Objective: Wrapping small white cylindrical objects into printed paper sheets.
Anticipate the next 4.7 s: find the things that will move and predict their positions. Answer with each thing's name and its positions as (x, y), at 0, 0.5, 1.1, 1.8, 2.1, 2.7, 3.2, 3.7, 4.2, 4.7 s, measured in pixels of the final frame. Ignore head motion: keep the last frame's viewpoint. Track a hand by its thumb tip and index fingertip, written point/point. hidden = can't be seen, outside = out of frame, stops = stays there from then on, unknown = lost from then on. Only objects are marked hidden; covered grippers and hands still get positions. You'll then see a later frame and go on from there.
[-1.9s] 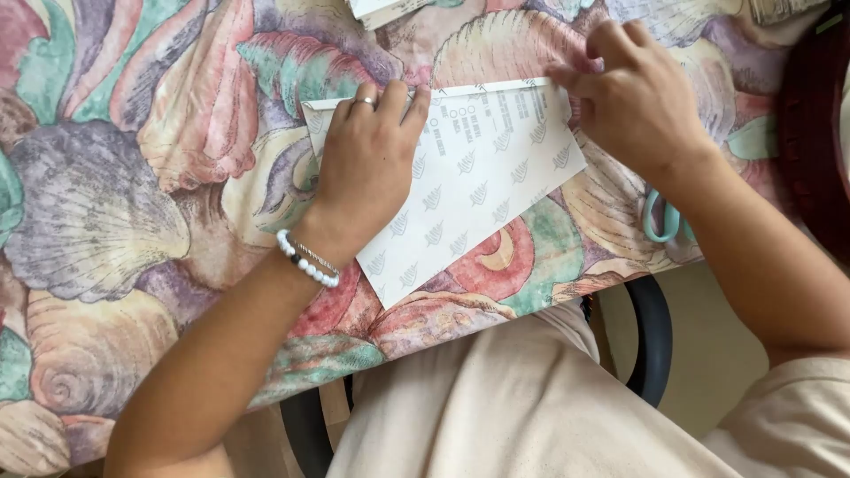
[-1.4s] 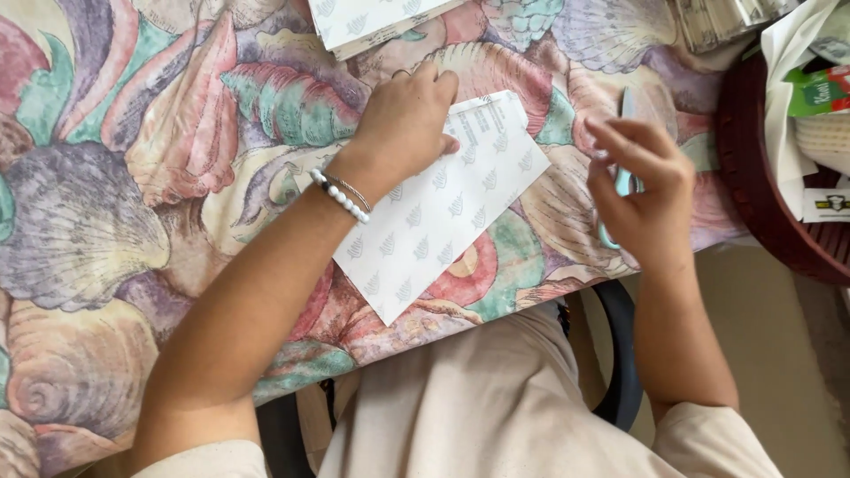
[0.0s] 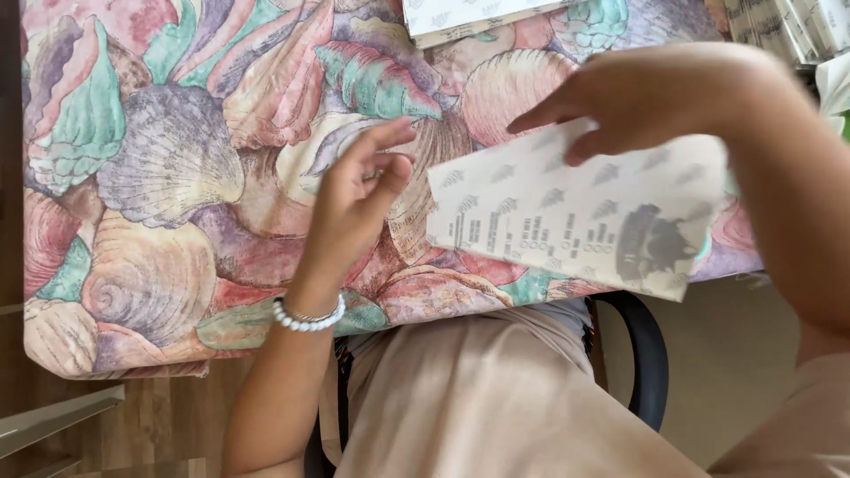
leaf-printed white paper sheet: (578, 206) (521, 188) (543, 181) (550, 193) (549, 190) (539, 196) stops
left hand: (409, 164)/(410, 123) (403, 171)/(413, 148) (418, 194)/(429, 185) (429, 239)/(442, 236) (429, 237)/(440, 237) (433, 243)/(448, 230) (437, 241)/(448, 229) (458, 241)/(466, 232) (453, 238)/(454, 240) (447, 240)/(453, 237)
right hand: (574, 156)/(511, 127) (501, 149)/(459, 121) (481, 255)/(480, 237) (502, 255)/(485, 242) (492, 237)/(486, 233) (569, 224)/(547, 223) (577, 224)/(567, 222) (517, 234)/(506, 236) (557, 226)/(546, 227) (554, 227)/(544, 226)

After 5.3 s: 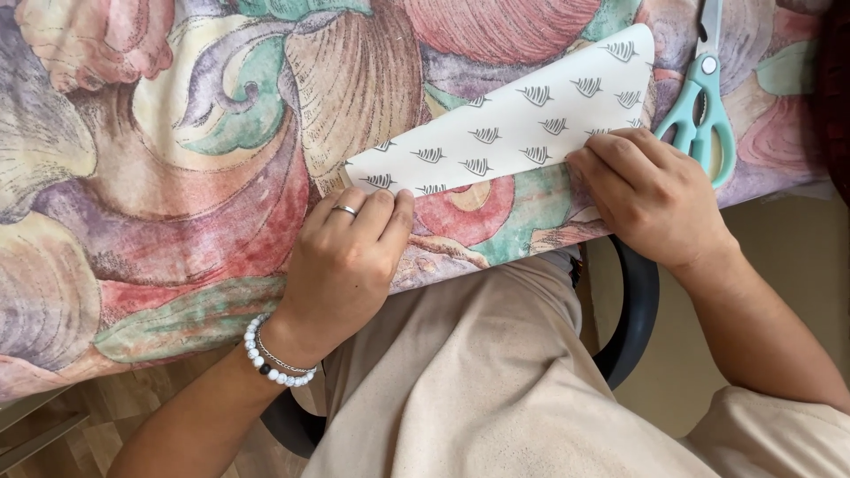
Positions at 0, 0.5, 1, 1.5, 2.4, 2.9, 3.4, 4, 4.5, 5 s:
leaf-printed white paper sheet: (515, 122) (516, 124) (513, 121) (510, 119) (510, 118) (510, 117) (511, 119) (521, 98) (509, 121) (508, 118)
left hand: (397, 200)/(401, 197) (402, 209)/(424, 190) (398, 199)/(405, 180) (394, 198)/(405, 187) (408, 205)/(415, 189) (398, 199)/(403, 203) (399, 200)/(401, 210) (415, 194)/(409, 139) (383, 206)/(430, 182) (434, 195)/(447, 188)
right hand: (590, 154)/(577, 154) (545, 174)/(552, 163) (573, 157)/(545, 159) (552, 159)/(552, 161) (516, 166)/(502, 168) (533, 167)/(519, 162) (536, 169)/(522, 164) (434, 182)/(422, 119) (597, 53)/(613, 37) (569, 156)/(537, 154)

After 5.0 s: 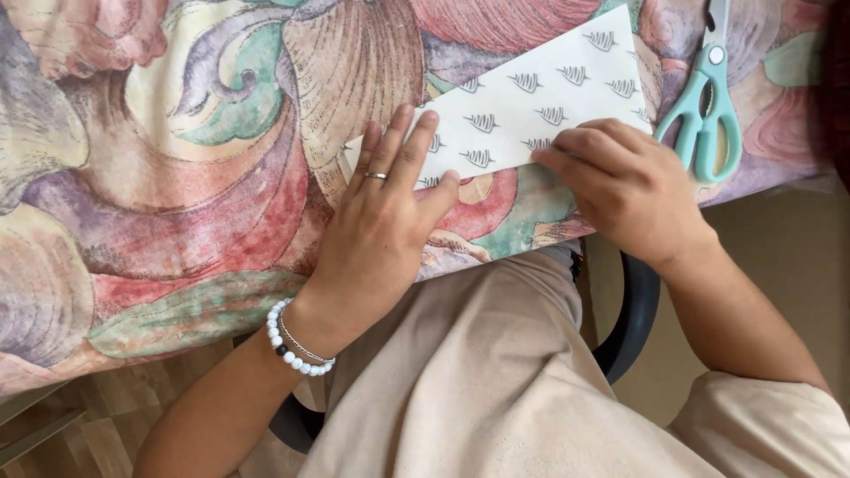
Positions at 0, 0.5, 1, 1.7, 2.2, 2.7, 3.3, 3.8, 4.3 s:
leaf-printed white paper sheet: (511, 112) (512, 109) (518, 108) (510, 109) (492, 124) (519, 111) (521, 108) (519, 111) (518, 114)
left hand: (436, 190)/(449, 183) (399, 182)/(436, 182) (409, 191)/(453, 187) (450, 189)/(454, 186) (458, 196)/(444, 194) (415, 195)/(489, 168) (442, 171)/(481, 169) (450, 179)/(475, 162) (406, 181)/(434, 147)
right hand: (572, 151)/(540, 148) (595, 142)/(585, 141) (590, 144)/(589, 144) (527, 172)/(522, 117) (527, 98)/(522, 72) (580, 100)/(617, 56) (603, 140)/(598, 144) (564, 159)/(560, 92) (619, 31)/(703, 77)

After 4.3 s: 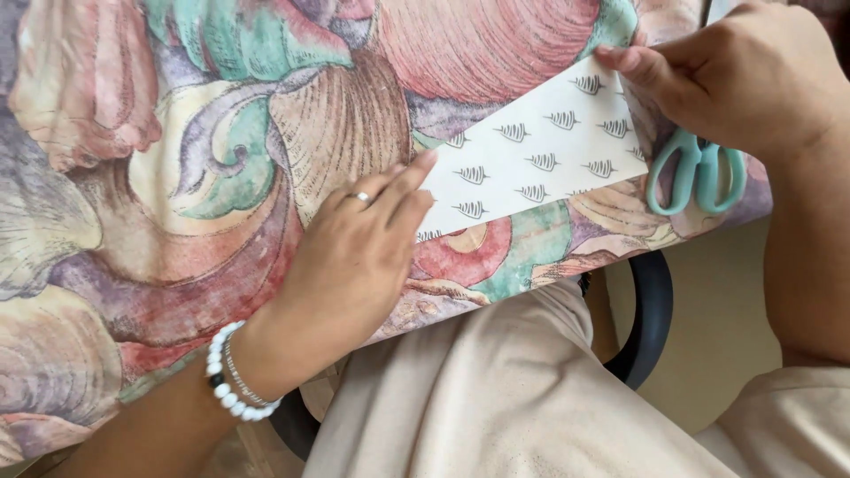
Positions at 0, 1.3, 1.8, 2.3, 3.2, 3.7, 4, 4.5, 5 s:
left hand: (402, 235)/(427, 201) (327, 303)/(331, 257) (299, 277)/(285, 225) (284, 169)/(285, 143) outside outside outside outside outside
right hand: (614, 61)/(706, 101) (565, 59)/(522, 73) unknown

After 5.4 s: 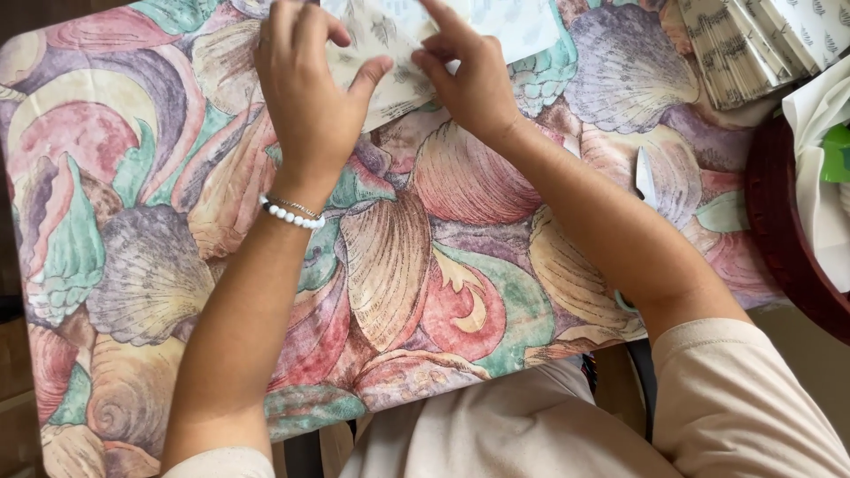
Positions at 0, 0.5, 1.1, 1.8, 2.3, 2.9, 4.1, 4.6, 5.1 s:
leaf-printed white paper sheet: (392, 53) (375, 82) (324, 55) (309, 156) (293, 143) (403, 226) (411, 270) (412, 262) (415, 255)
left hand: (391, 58)/(340, 40) (313, 39)/(319, 38) (245, 43)/(237, 12) (233, 175)/(221, 134) (203, 173)/(195, 154) (301, 264)/(281, 241) (305, 306)/(299, 278) (301, 299)/(303, 290) (302, 301)/(302, 278)
right hand: (420, 55)/(415, 11) (380, 78)/(393, 8) (448, 0)/outside (429, 158)/(469, 37) (417, 168)/(450, 45) (515, 237)/(570, 162) (550, 259)/(613, 200) (536, 259)/(606, 203) (528, 257)/(591, 205)

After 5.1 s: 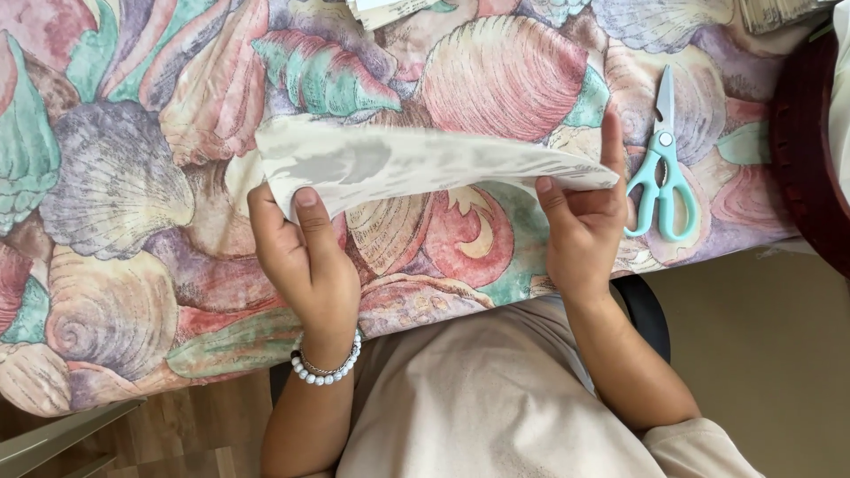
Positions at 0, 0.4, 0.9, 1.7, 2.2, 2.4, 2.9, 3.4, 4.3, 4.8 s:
leaf-printed white paper sheet: (425, 159) (431, 162) (408, 157) (406, 162) (442, 213) (440, 204) (445, 207) (443, 206) (440, 214) (432, 216)
left hand: (298, 194)/(297, 173) (305, 190)/(308, 177) (304, 197)/(307, 199) (304, 200)/(305, 188) (330, 207)/(287, 145) (357, 139)/(355, 105) (348, 138)/(354, 140) (336, 137)/(341, 150) (342, 147)/(356, 148) (345, 141)/(343, 158)
right hand: (544, 176)/(617, 118) (545, 183)/(621, 124) (505, 127)/(523, 84) (502, 100)/(502, 113) (473, 106)/(468, 115) (451, 108)/(446, 116) (448, 108)/(445, 121) (446, 120)/(442, 120) (470, 128)/(420, 131) (463, 129)/(398, 136)

